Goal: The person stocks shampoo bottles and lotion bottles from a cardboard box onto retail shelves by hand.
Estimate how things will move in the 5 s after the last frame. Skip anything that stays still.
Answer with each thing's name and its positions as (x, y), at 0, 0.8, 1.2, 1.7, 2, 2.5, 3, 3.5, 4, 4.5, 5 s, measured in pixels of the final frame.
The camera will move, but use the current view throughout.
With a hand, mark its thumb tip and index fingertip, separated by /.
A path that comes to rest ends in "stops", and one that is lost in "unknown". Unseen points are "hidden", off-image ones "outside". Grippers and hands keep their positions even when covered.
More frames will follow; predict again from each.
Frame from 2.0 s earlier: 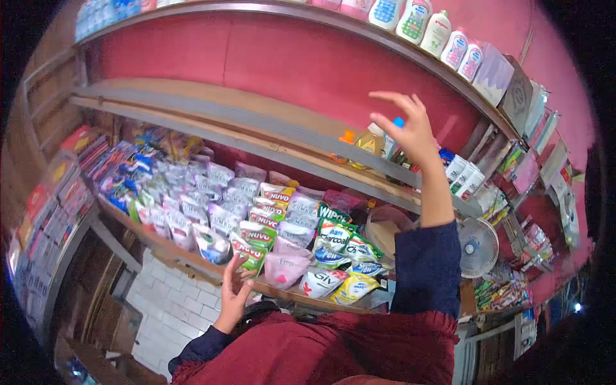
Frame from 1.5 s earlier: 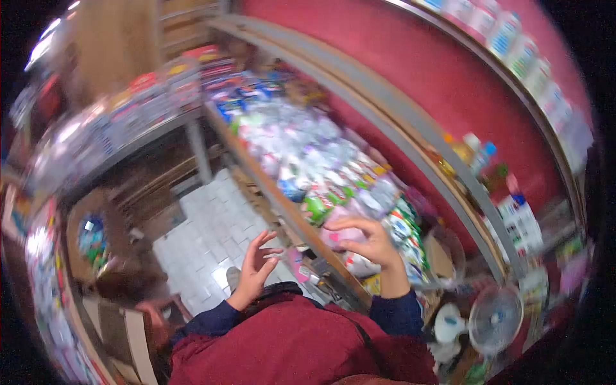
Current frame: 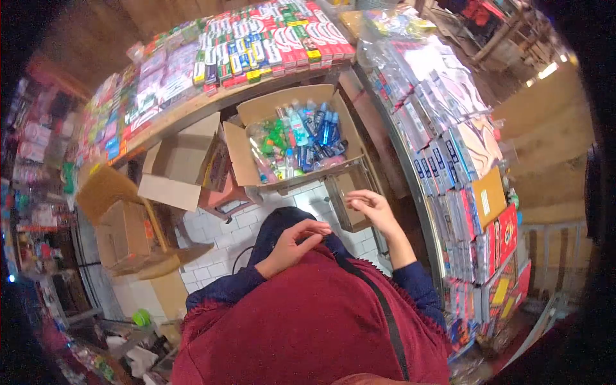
small clear bottle with blue cap: hidden hidden (255, 148) (220, 172) (219, 167) (257, 183) (241, 365) outside outside outside outside
small green bottle: hidden hidden hidden (265, 139) (278, 139) (277, 186) (244, 376) outside outside hidden outside
left hand: (320, 237)/(328, 226) (218, 167)/(221, 160) (233, 151)/(230, 139) (225, 175)/(226, 172) (222, 168)/(225, 168) (255, 182)/(269, 186) (239, 372)/(236, 376) outside outside outside outside
right hand: (354, 203)/(349, 195) (283, 157)/(287, 147) (263, 143)/(263, 136) (266, 138)/(267, 129) (277, 137)/(277, 130) (277, 185)/(282, 168) outside outside outside unknown

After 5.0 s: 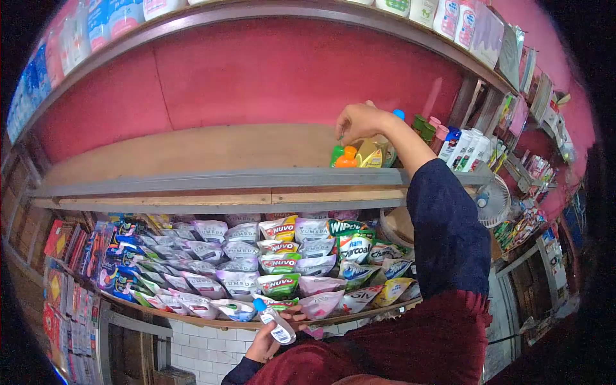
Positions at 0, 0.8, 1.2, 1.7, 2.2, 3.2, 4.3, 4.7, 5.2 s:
small clear bottle with blue cap: (275, 322) (282, 296) (321, 309) (436, 233) (419, 151) (406, 153) stops
left hand: (273, 323)/(291, 318) (260, 288)/(303, 295) (296, 293)/(340, 302) (360, 281)/(374, 258) (329, 304)/(332, 287) (325, 327)/(324, 309) unknown
right hand: (346, 146)/(342, 138) (308, 232)/(293, 204) (334, 305)/(331, 287) (458, 228)/(455, 203) (421, 145)/(421, 133) (413, 125)/(409, 111) outside unknown

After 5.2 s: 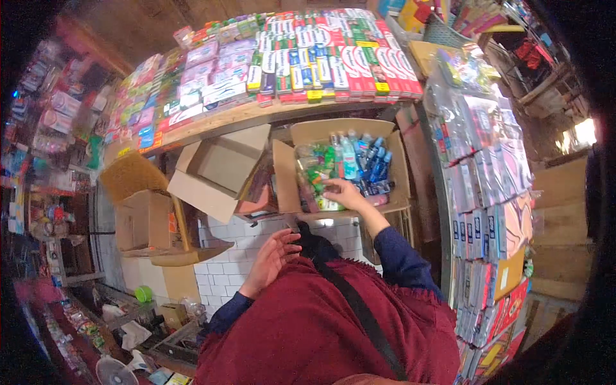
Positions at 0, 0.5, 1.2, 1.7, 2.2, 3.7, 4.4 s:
small green bottle: hidden (313, 175) (251, 179) (264, 215) (232, 304) outside outside
small green bottle: hidden hidden (329, 152) (305, 159) (256, 274) outside outside
left hand: (272, 239)/(289, 230) (238, 196)/(252, 192) (259, 187)/(260, 174) (276, 213)/(270, 202) (238, 304)/(229, 282) outside outside
right hand: (324, 197)/(324, 184) (310, 174)/(315, 166) (326, 153)/(325, 145) (314, 145)/(311, 143) (245, 261)/(239, 259) outside unknown

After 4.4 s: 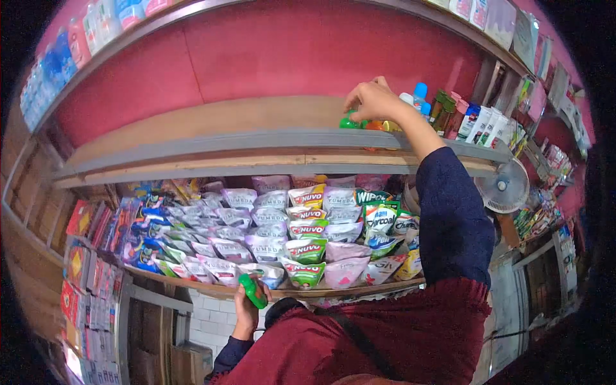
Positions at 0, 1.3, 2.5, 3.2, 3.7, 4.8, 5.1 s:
small green bottle: (253, 291) (270, 254) (342, 106) (349, 118) (351, 118) hidden hidden
left hand: (239, 286)/(258, 277) (268, 255)/(260, 232) (244, 278)/(230, 258) (233, 275)/(221, 257) (234, 277)/(223, 257) (376, 381)/(394, 365) outside
right hand: (355, 122)/(349, 111) (308, 148)/(300, 132) (348, 95)/(345, 86) (349, 110)/(352, 105) (349, 110)/(352, 108) outside outside

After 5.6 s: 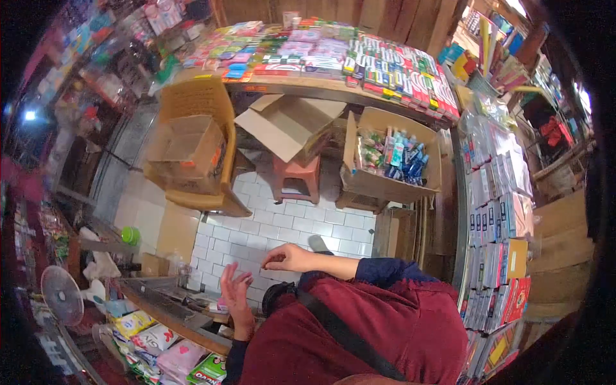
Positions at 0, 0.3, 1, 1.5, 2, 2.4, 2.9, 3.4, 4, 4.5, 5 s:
teal bottle with pink label: (398, 151) (398, 151) (400, 147) (400, 150) (388, 151) (366, 167) (358, 188) (350, 202) (260, 318) outside outside
clear bottle with green and red label: hidden (388, 149) (388, 149) (388, 149) (388, 148) (389, 147) (388, 146) (388, 152) (270, 287) outside hidden
left hand: (242, 282)/(227, 266) (283, 254)/(270, 239) (384, 146)/(365, 139) (395, 133)/(378, 129) (404, 152)/(393, 144) (389, 157)/(382, 157) (379, 175)/(371, 177) (368, 193)/(361, 192) (284, 331)/(265, 315) outside outside
right hand: (268, 268)/(265, 266) (302, 244)/(297, 243) (405, 137)/(407, 127) (404, 144)/(406, 138) (410, 129)/(402, 123) (392, 146)/(391, 136) (394, 147)/(390, 143) (396, 142)/(391, 136) (259, 272)/(245, 272) outside unknown

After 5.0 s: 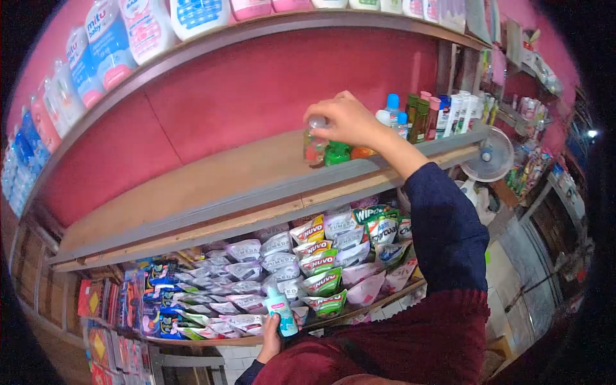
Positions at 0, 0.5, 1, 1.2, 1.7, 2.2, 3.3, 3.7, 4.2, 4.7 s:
teal bottle with pink label: (280, 312) (291, 318) (294, 321) (297, 320) (311, 276) (282, 145) (293, 160) stops
left hand: (273, 313)/(289, 312) (285, 322)/(296, 315) (290, 326)/(300, 318) (292, 325)/(304, 316) (294, 282)/(313, 265) (283, 299)/(272, 273) (264, 324)/(258, 309) (265, 322)/(259, 307) (278, 305)/(286, 292) (270, 366)/(285, 363)
right hand: (314, 133)/(311, 123) (318, 143)/(311, 133) (317, 148)/(308, 135) (317, 150)/(304, 132) (313, 254)/(289, 243) (293, 118)/(281, 109) (295, 142)/(282, 138) (295, 143)/(280, 135) (354, 215)/(348, 206) outside

